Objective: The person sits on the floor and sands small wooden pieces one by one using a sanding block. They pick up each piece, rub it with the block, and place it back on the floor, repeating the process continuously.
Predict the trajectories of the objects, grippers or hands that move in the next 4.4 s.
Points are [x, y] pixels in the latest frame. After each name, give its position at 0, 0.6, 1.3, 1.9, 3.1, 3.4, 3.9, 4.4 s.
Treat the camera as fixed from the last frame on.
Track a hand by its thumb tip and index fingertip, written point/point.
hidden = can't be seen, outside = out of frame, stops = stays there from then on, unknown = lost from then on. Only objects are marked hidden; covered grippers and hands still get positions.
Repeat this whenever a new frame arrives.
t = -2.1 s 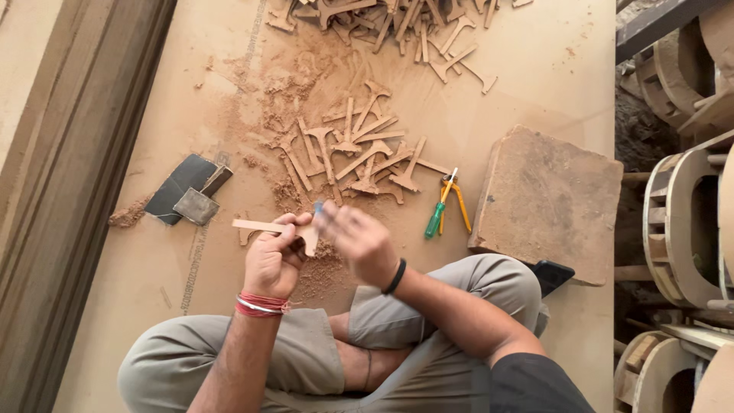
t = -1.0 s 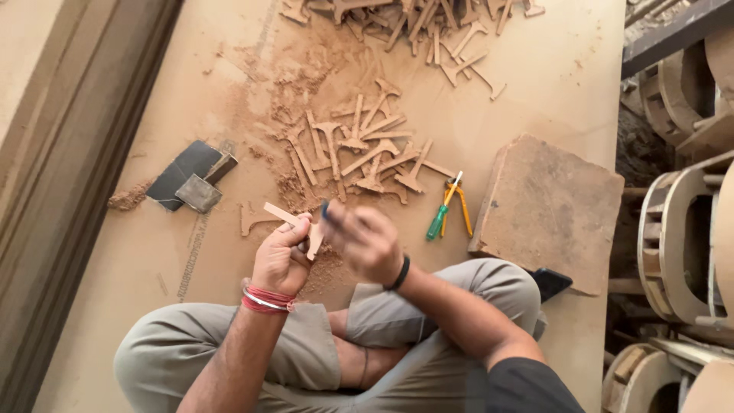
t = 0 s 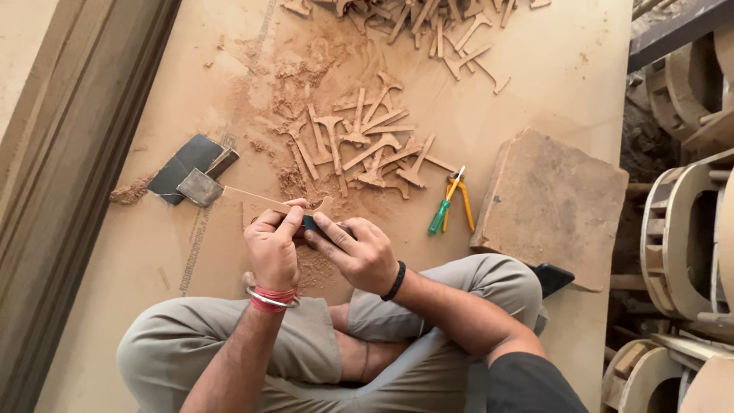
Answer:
small blue sanding block: [311, 224] [360, 175] [306, 220] [339, 212] [334, 194] [339, 179] [371, 151] [374, 143]
T-shaped wooden piece: [275, 203] [267, 208] [270, 204] [291, 192] [342, 195] [336, 197] [336, 198] [332, 201]
left hand: [296, 209]/[302, 206] [282, 205]/[289, 205] [290, 210]/[297, 208] [321, 230]/[309, 196] [318, 224]/[320, 216] [314, 225]/[315, 222] [313, 224]/[315, 222] [298, 214]/[304, 225]
right hand: [326, 253]/[309, 239] [366, 196]/[355, 178] [333, 234]/[310, 220] [344, 223]/[328, 202] [342, 218]/[328, 195] [352, 202]/[338, 181] [373, 180]/[369, 154] [386, 172]/[371, 152]

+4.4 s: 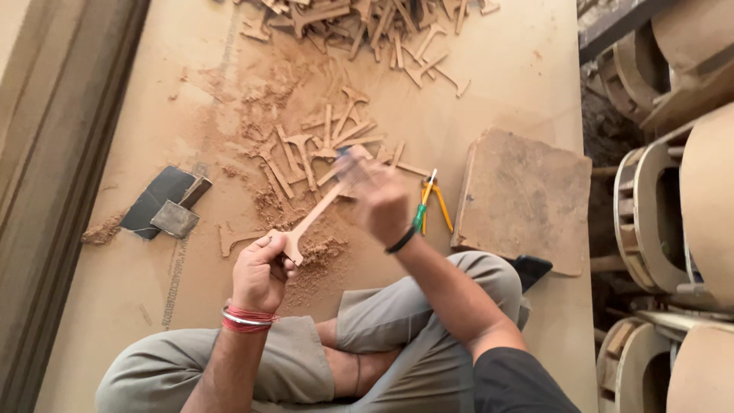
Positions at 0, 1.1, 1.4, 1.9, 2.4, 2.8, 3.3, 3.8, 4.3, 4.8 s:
small blue sanding block: [344, 156] [381, 149] [399, 139] [409, 133] [404, 128] [318, 177] [321, 180] [328, 177] [338, 175] [303, 210]
T-shaped wooden piece: [329, 176] [329, 176] [329, 176] [343, 157] [357, 138] [292, 203] [318, 221] [319, 212] stops
left hand: [278, 234]/[285, 244] [255, 192]/[256, 192] [324, 186]/[319, 180] [373, 159]/[363, 145] [328, 151]/[338, 141] [262, 190]/[256, 181] [314, 229]/[310, 217] [311, 233]/[312, 228] [303, 229]/[307, 232] [297, 234]/[302, 241]
right hand: [359, 182]/[341, 165] [391, 165]/[383, 140] [407, 154]/[402, 129] [414, 147]/[413, 125] [408, 143]/[410, 119] [336, 198]/[318, 173] [341, 200]/[322, 176] [334, 202]/[317, 186] [344, 203]/[327, 177] [327, 221]/[306, 203]

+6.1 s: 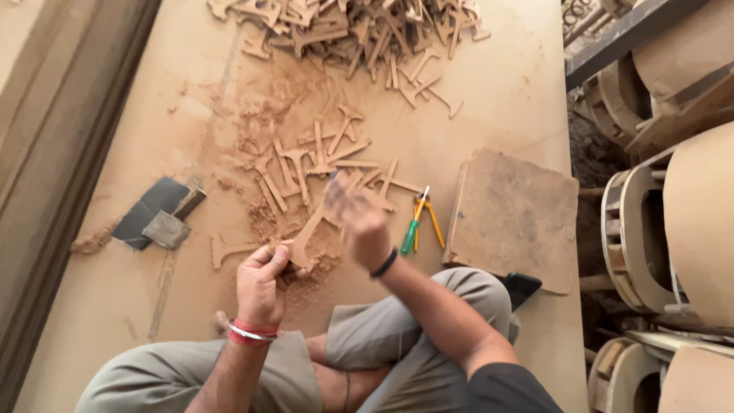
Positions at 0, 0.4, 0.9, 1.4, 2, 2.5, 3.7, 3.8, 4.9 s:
small blue sanding block: [335, 181] [324, 190] [299, 220] [302, 221] [336, 187] [326, 192] [292, 226] stops
left hand: [280, 249]/[289, 247] [276, 249]/[285, 247] [275, 250]/[281, 252] [291, 253]/[279, 230] [286, 248]/[284, 240] [290, 251]/[286, 244] [283, 255]/[281, 262] [282, 255]/[279, 262] [276, 253]/[276, 258]
right hand: [340, 219]/[323, 199] [332, 221]/[316, 206] [317, 240]/[299, 224] [313, 235]/[303, 219] [342, 206]/[329, 191] [337, 218]/[324, 195] [323, 243]/[299, 219] [322, 239]/[301, 215] [324, 236]/[301, 220]

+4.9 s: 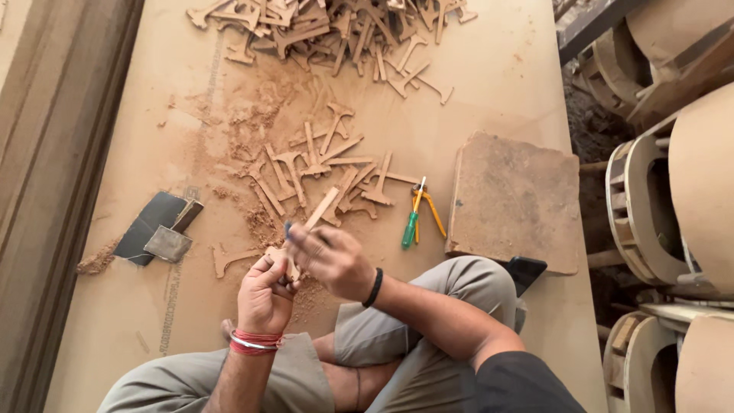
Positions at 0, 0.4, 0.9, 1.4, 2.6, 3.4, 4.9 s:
small blue sanding block: [288, 232] [289, 230] [302, 204] [337, 180] [316, 194] [285, 265] [288, 244]
T-shaped wooden piece: [312, 221] [310, 224] [303, 235] [310, 232] [311, 250] [265, 250] [254, 251]
left hand: [279, 257]/[279, 262] [281, 257]/[281, 256] [285, 260]/[286, 260] [288, 263]/[285, 258] [306, 281]/[310, 256] [277, 249]/[280, 237] [269, 249]/[278, 246]
right hand: [324, 236]/[298, 222] [324, 235]/[298, 223] [326, 230]/[304, 211] [341, 217]/[323, 194] [328, 227]/[309, 212] [308, 274]/[284, 262] [314, 265]/[289, 253]

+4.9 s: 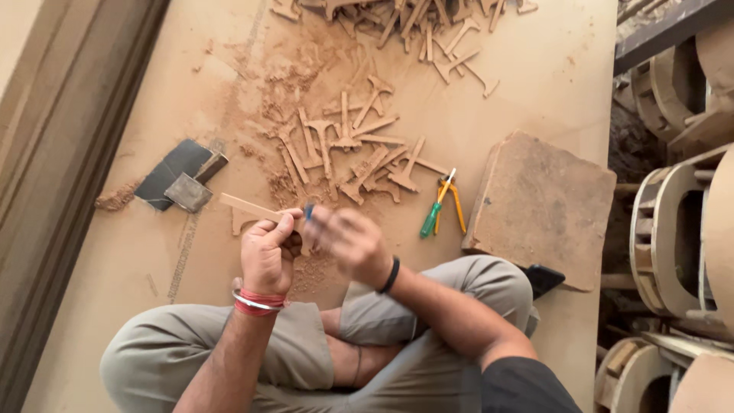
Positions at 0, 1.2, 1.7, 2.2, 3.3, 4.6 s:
small blue sanding block: [310, 213] [312, 206] [322, 200] [307, 208] [314, 212] [304, 231]
right hand: [331, 240]/[310, 223] [324, 238]/[306, 223] [344, 218]/[326, 196] [324, 238]/[305, 218] [330, 243]/[312, 230] [325, 248]/[306, 233]

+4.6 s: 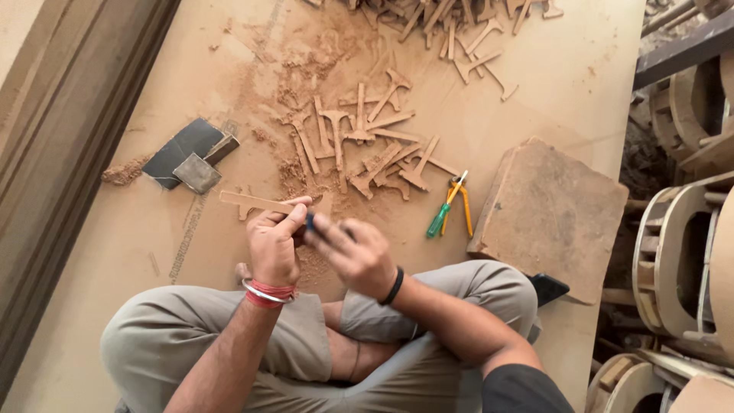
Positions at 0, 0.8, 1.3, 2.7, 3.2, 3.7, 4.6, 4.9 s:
small blue sanding block: [311, 221] [338, 186] [329, 195] [317, 209] [332, 187] [327, 202] [311, 228] [318, 212]
T-shaped wooden piece: [272, 205] [274, 204] [289, 214] [278, 208] [280, 207] [296, 211] [278, 205] [278, 204]
left hand: [299, 206]/[304, 200] [303, 207]/[309, 201] [316, 213]/[312, 194] [300, 211]/[306, 199] stops
right hand: [331, 240]/[314, 224] [345, 222]/[330, 198] [350, 211]/[336, 189] [338, 229]/[321, 206] [340, 227]/[323, 206] [343, 228]/[325, 215] [333, 242]/[311, 229] [341, 231]/[319, 215]

